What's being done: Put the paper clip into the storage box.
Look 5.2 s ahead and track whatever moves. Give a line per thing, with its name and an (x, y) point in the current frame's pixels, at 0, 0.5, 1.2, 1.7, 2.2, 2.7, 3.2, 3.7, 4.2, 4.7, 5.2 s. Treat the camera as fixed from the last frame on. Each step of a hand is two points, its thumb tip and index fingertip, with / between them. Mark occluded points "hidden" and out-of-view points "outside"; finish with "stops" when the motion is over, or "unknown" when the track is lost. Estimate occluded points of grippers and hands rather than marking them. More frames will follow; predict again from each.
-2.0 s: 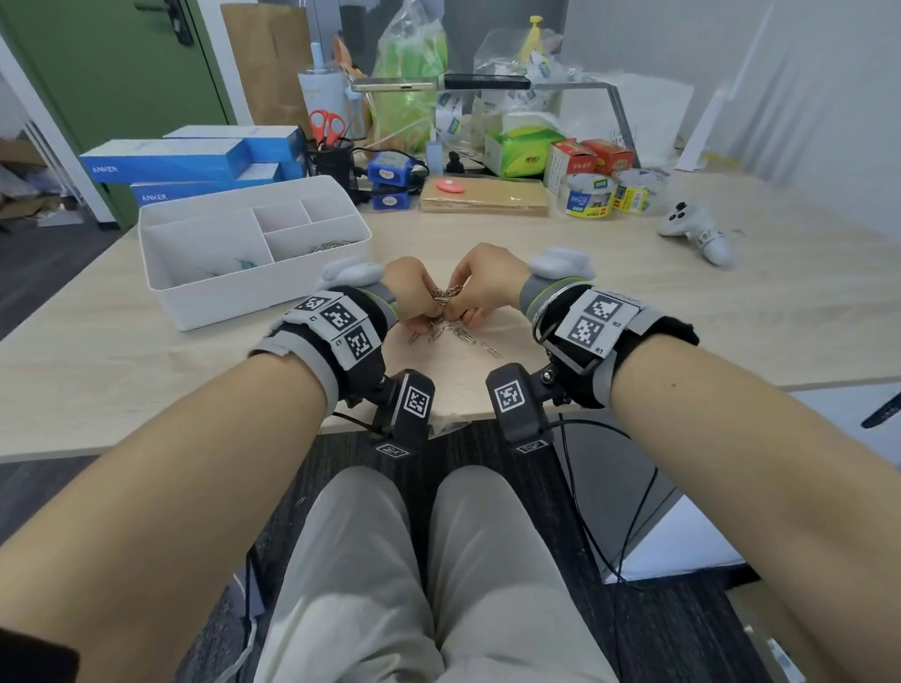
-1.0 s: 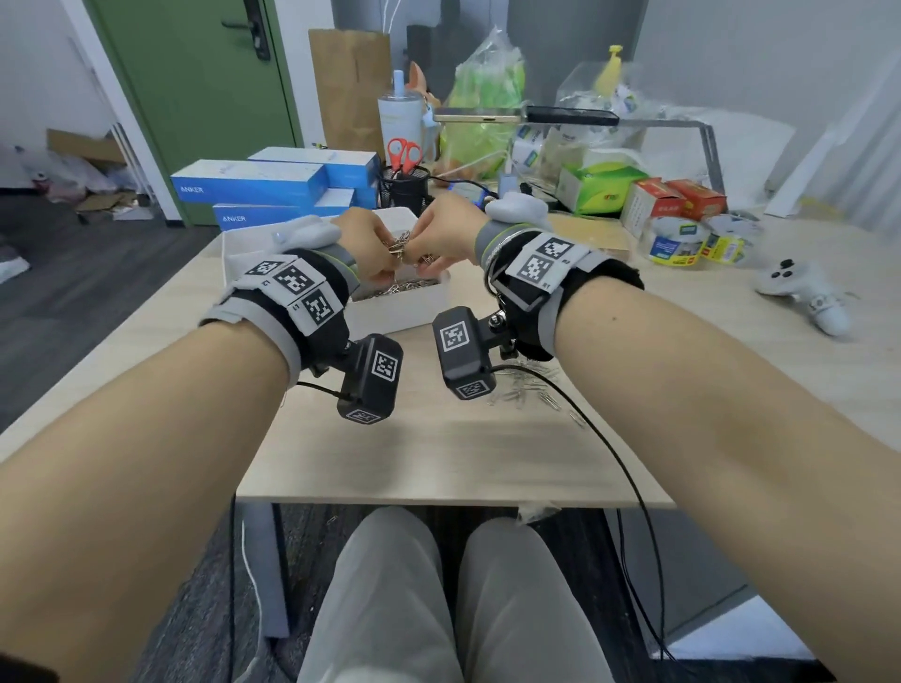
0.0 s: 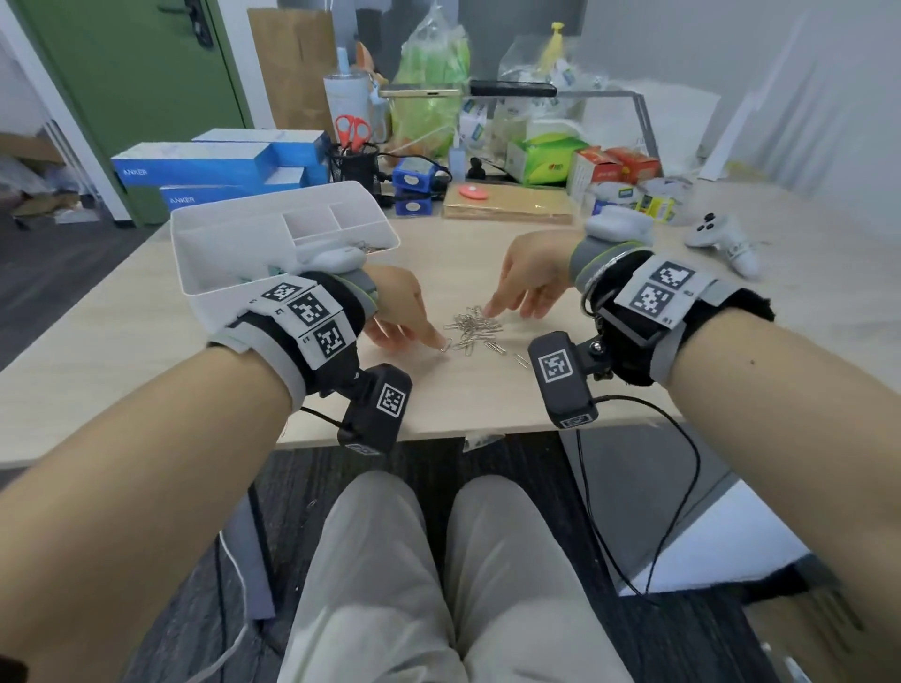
bunch of metal paper clips: (474, 328) (474, 328) (469, 333) (473, 330) (455, 315) (435, 300) (427, 309) (419, 318) (410, 328) (419, 329) (428, 324)
left hand: (444, 344)/(420, 334) (470, 348)/(455, 345) (449, 302)/(458, 310) (440, 271)/(452, 307) (444, 237)/(480, 294) (443, 265)/(463, 295) (436, 293)/(438, 309) (437, 304)/(440, 320) (431, 306)/(437, 325) (427, 305)/(445, 332) (437, 295)/(463, 311)
right hand: (489, 315)/(507, 303) (486, 345)/(502, 343) (450, 337)/(459, 321) (472, 321)/(469, 321) (452, 296)/(452, 289) (479, 261)/(465, 259) (487, 336)/(461, 337) (522, 354)/(525, 350) (469, 365)/(476, 317) (468, 339)/(466, 340) (430, 308)/(432, 306)

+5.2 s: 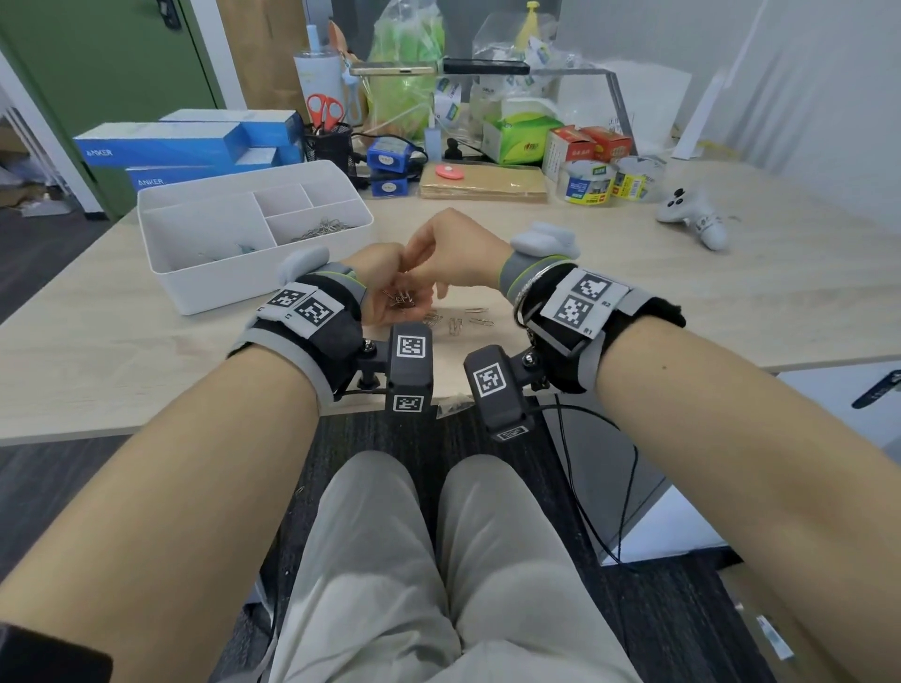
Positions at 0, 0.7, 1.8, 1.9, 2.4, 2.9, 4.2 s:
bunch of metal paper clips: (403, 297) (374, 290) (398, 293) (405, 294) (409, 296) (408, 297) (397, 296)
left hand: (411, 271)/(437, 285) (383, 268)/(399, 290) (396, 262)/(420, 294) (404, 264)/(426, 286) (423, 273)/(434, 296) (419, 273)/(433, 299) (411, 276)/(421, 297)
right hand: (404, 282)/(405, 280) (438, 313)/(427, 288) (417, 274)/(415, 277) (406, 279)/(408, 276) (462, 314)/(466, 316) (462, 317)/(484, 305) (459, 307)/(457, 299)

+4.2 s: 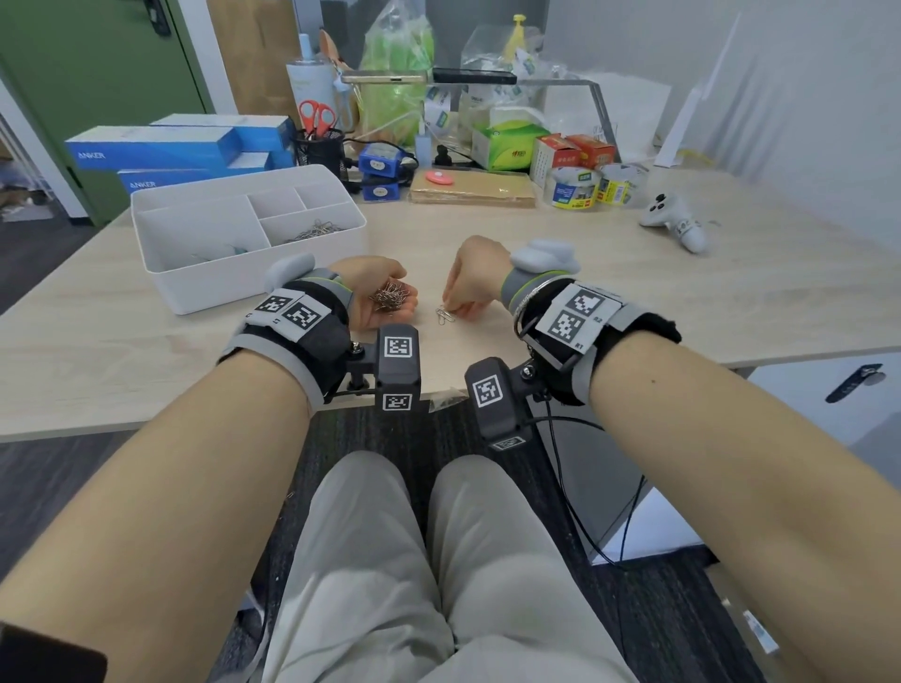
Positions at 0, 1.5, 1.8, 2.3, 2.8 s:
white divided storage box: (248, 237) (248, 237) (248, 237) (248, 237) (323, 240)
bunch of metal paper clips: (390, 296) (321, 219) (315, 205) (320, 228) (320, 228)
left hand: (403, 276)/(413, 296) (335, 195)/(345, 206) (316, 179)/(328, 191) (308, 168)/(328, 201) (308, 215)/(311, 248)
right hand: (451, 306)/(449, 299) (325, 198)/(335, 204) (348, 193)/(344, 206) (347, 233)/(351, 239) (378, 249)/(404, 243)

